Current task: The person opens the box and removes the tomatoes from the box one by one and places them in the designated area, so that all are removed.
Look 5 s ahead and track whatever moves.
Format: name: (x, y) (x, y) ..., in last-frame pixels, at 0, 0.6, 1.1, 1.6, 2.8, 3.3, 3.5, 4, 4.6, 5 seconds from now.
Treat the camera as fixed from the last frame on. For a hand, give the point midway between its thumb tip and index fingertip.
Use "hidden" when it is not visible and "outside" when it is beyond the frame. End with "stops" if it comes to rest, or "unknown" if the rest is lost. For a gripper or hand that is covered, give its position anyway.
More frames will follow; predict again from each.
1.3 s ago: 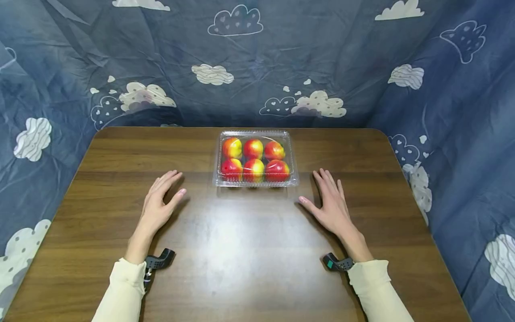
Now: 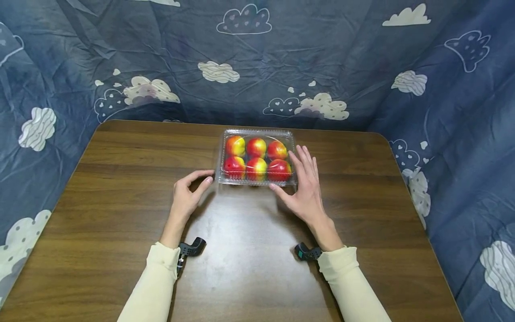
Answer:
right hand: (287, 170) (270, 167) (268, 168) (266, 169) (264, 170) (264, 169) (264, 169) (267, 162) (271, 148) (277, 140)

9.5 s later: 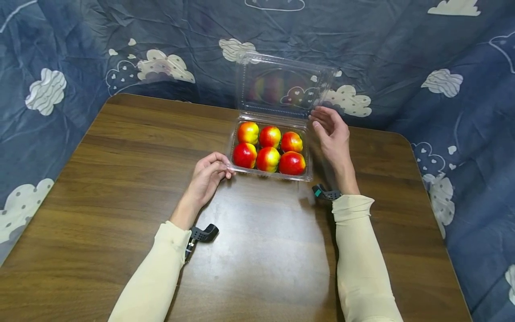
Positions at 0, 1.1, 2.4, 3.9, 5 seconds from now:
left hand: (234, 166) (232, 168) (233, 168) (234, 144) (240, 144)
right hand: (321, 117) (320, 118) (314, 124) (318, 149) (300, 166)

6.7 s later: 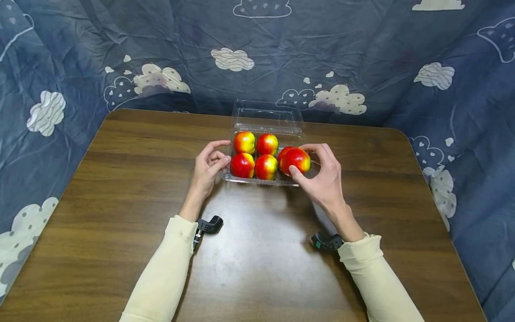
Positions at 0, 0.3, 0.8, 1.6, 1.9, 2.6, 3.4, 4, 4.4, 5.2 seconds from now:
red and yellow tomato: (296, 162) (301, 160) (312, 153) (326, 147) (330, 147) (323, 156) (323, 154) (331, 159) stops
red and yellow tomato: (285, 158) (285, 158) (285, 158) (285, 158) (285, 158) (285, 158) (285, 158) (285, 158) (285, 158) (301, 171)
right hand: (303, 157) (308, 154) (325, 148) (332, 141) (333, 142) (324, 153) (323, 150) (323, 144) (311, 147) (295, 160)

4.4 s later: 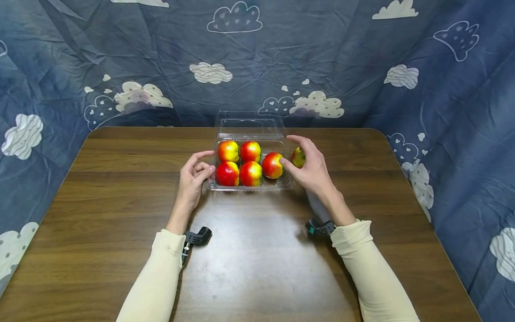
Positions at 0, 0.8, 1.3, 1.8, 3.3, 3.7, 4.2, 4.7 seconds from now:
red and yellow tomato: (273, 165) (272, 166) (273, 166) (273, 165) (274, 166) (274, 160) (275, 159) (278, 152)
right hand: (291, 149) (277, 163) (278, 163) (278, 163) (277, 163) (279, 158) (281, 157) (287, 149)

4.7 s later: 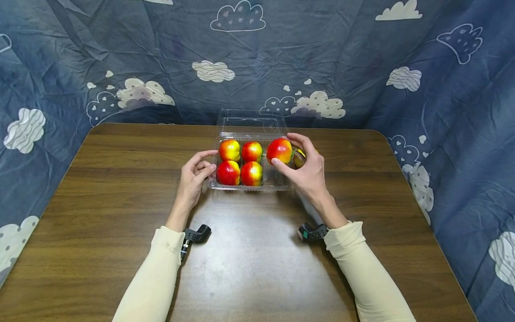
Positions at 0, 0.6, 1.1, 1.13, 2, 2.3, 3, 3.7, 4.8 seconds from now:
red and yellow tomato: (279, 151) (286, 149) (315, 139) (317, 139) (336, 150) (334, 155) (335, 159) stops
right hand: (288, 149) (292, 146) (318, 136) (320, 136) (338, 147) (336, 151) (336, 142) (308, 145) (266, 155)

